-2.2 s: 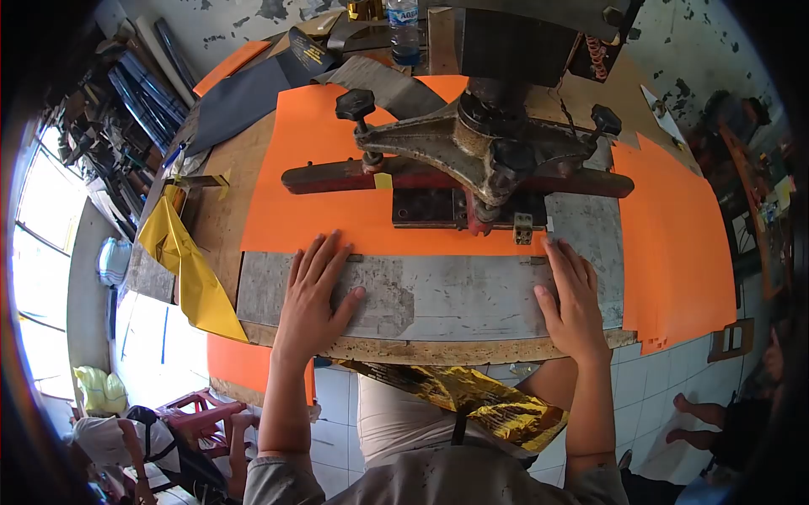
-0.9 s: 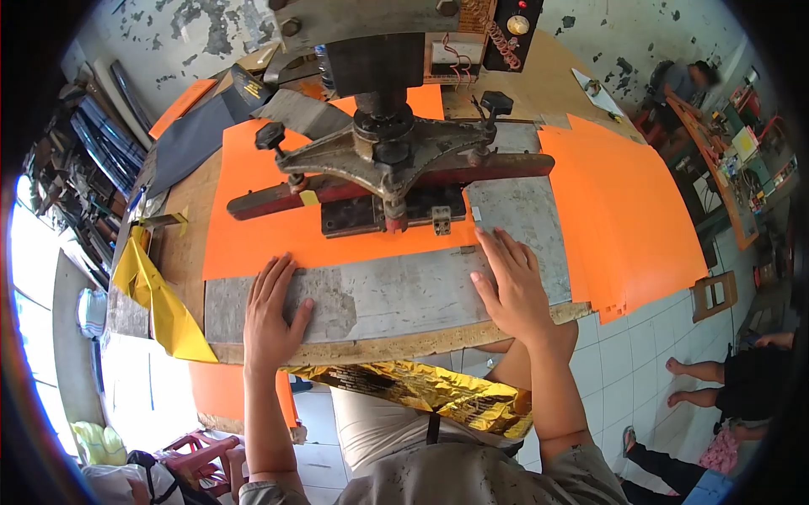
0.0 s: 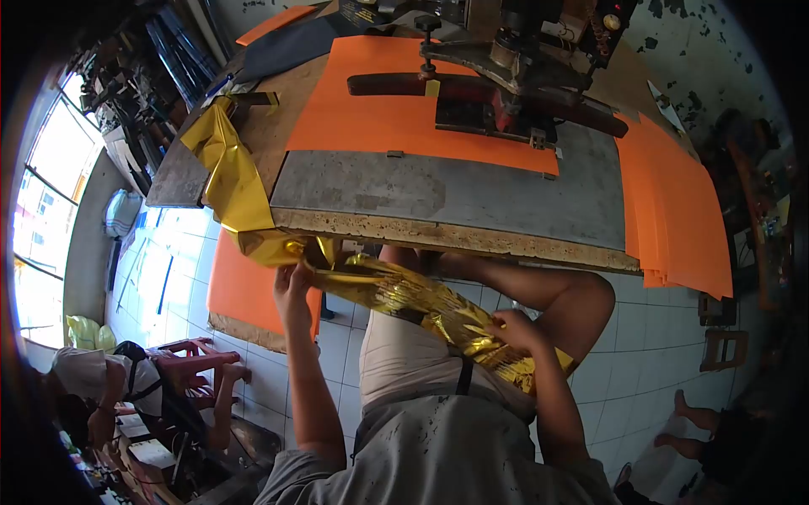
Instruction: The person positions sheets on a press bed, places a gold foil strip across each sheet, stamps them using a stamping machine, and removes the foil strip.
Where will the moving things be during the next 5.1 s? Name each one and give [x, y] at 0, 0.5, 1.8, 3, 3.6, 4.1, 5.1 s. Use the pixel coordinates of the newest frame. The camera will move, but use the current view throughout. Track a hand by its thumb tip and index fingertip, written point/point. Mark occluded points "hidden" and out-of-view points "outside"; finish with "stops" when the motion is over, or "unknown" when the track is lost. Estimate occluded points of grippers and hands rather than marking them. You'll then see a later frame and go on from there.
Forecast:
gold foil strip: [367, 284] [391, 270] [454, 147] [396, 156] [415, 131] [422, 114] [418, 116]
left hand: [297, 265]/[296, 256] [334, 274]/[307, 240] [328, 116]/[321, 101] unknown
right hand: [484, 332]/[493, 328] [611, 394]/[615, 388] [669, 171]/[676, 176] [659, 154]/[665, 164] [678, 142]/[681, 148] [592, 210]/[601, 194] [568, 186]/[578, 165]

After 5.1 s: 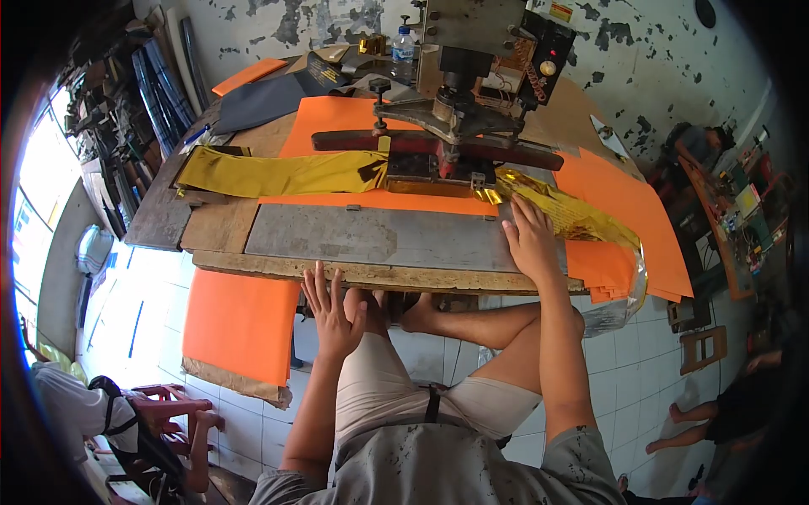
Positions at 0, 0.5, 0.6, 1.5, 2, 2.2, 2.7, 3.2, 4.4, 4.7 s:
gold foil strip: [373, 173] [412, 203] [417, 209] [385, 280] [371, 276] [368, 274] [357, 280] [286, 374] [358, 358] [358, 358]
orange paper sheet: [354, 124] [354, 124] [354, 124] [354, 124] [354, 124] [354, 124] [354, 124] [354, 124] [362, 158] [361, 158]
left hand: [363, 302]/[337, 270] [435, 342]/[429, 306] [469, 341]/[464, 299] [497, 361]/[509, 346] [459, 337]/[472, 337] [458, 336]/[468, 338] [416, 340]/[421, 321] [199, 349]/[209, 337] [273, 194]/[260, 184] [279, 187]/[264, 185]
right hand: [507, 224]/[515, 204] [506, 294]/[515, 263] [509, 311]/[518, 279] [532, 358]/[540, 341] [557, 335]/[557, 341] [555, 332]/[553, 341] [521, 354]/[520, 355] [510, 317]/[531, 295] [493, 212]/[505, 213] [487, 210]/[501, 213]

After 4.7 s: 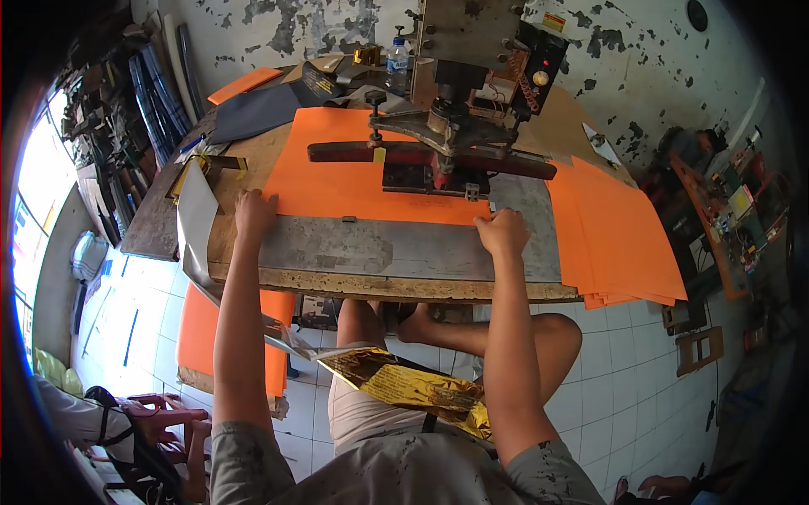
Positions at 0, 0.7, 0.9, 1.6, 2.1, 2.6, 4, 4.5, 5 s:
orange paper sheet: [356, 169] [365, 173] [374, 232] [381, 280] [557, 297] [619, 244] [614, 233] stops
orange paper sheet: [209, 335] [209, 335] [209, 335] [209, 335] [209, 335] [209, 335] [226, 338] [232, 341] [214, 354]
left hand: [275, 197]/[259, 195] [257, 180]/[248, 173] [242, 252]/[230, 234] [229, 329]/[228, 306] [475, 389]/[482, 355] [506, 362]/[513, 338] [284, 349]/[273, 337] [224, 349]/[229, 355] [279, 399]/[262, 397]
right hand: [481, 220]/[495, 222] [492, 220]/[498, 216] [501, 293]/[502, 281] [497, 327]/[497, 302] [673, 312]/[674, 280] [650, 250]/[659, 238] [473, 326]/[487, 294] [463, 331]/[477, 301] [261, 410]/[248, 352]

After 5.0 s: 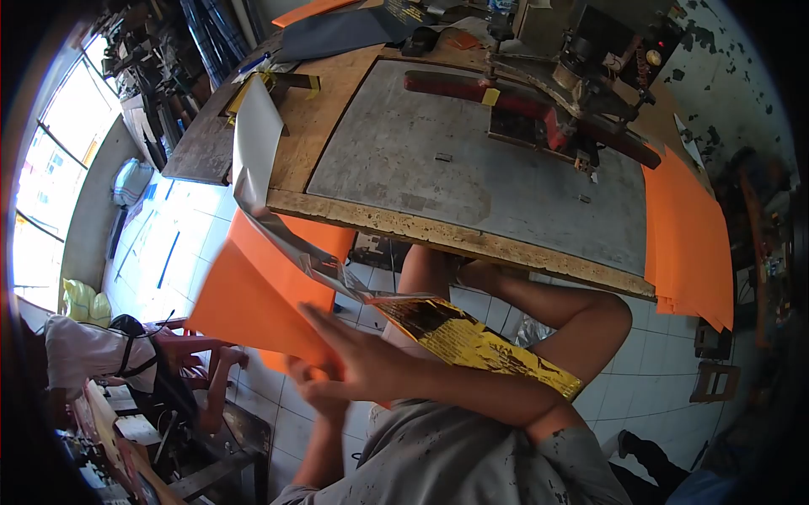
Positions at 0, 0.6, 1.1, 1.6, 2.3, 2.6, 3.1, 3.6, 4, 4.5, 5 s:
orange paper sheet: [265, 309] [457, 256] [549, 265] [537, 245] [448, 122] [452, 119] [460, 116] [523, 87] [526, 81] [526, 80] [532, 75]
left hand: [331, 355]/[311, 350] [237, 313]/[245, 289] [346, 234]/[350, 217] [370, 186]/[369, 165] [372, 70]/[369, 69] [375, 67]/[372, 60] [364, 81]/[355, 64] [421, 166]/[415, 142] [421, 166]/[415, 142] [422, 168]/[418, 142] [424, 171]/[423, 144]
right hand: [314, 375]/[307, 304] [594, 249]/[563, 231] [643, 272]/[638, 254] [626, 237]/[630, 213] [590, 137]/[590, 128] [592, 129]/[595, 122] [603, 153]/[600, 143] [599, 215]/[603, 189] stops

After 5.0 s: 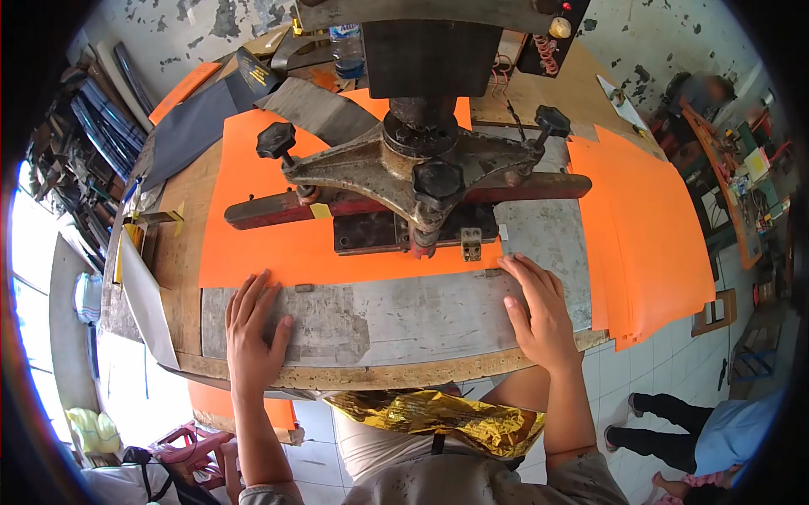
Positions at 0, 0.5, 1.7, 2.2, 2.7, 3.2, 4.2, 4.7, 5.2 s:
orange paper sheet: [310, 231] [313, 236] [312, 233] [312, 231] [308, 229] [301, 238] [310, 213] [305, 219] [305, 219]
right hand: [511, 299]/[510, 261] [509, 297]/[511, 256] [508, 299]/[509, 259] [507, 301]/[510, 260] [511, 305]/[515, 268] [507, 307]/[508, 277] [490, 166]/[487, 150] [522, 400]/[514, 401] [412, 406]/[415, 394]

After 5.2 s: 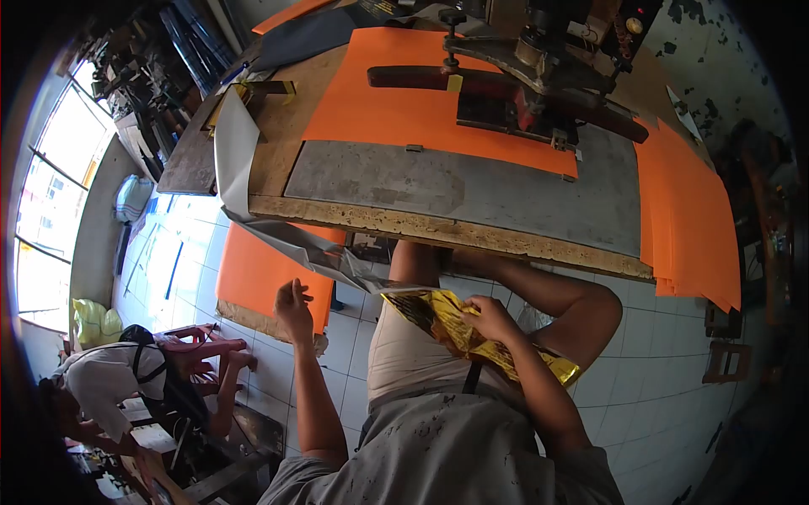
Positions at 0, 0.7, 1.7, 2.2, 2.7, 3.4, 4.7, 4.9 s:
gold foil strip: [411, 307] [357, 318] [481, 187] [474, 145] [471, 139] [464, 149] [480, 135] [479, 136]
left hand: [292, 281]/[300, 283] [245, 274]/[251, 246] [356, 153]/[358, 123] [371, 125]/[360, 101] [370, 116]/[360, 94] unknown
right hand: [461, 314]/[466, 305] [567, 412]/[574, 406] [686, 260]/[691, 273] [657, 172]/[664, 179] [653, 155]/[660, 160] [652, 154]/[659, 160] [586, 199]/[593, 182] [587, 199]/[593, 181]

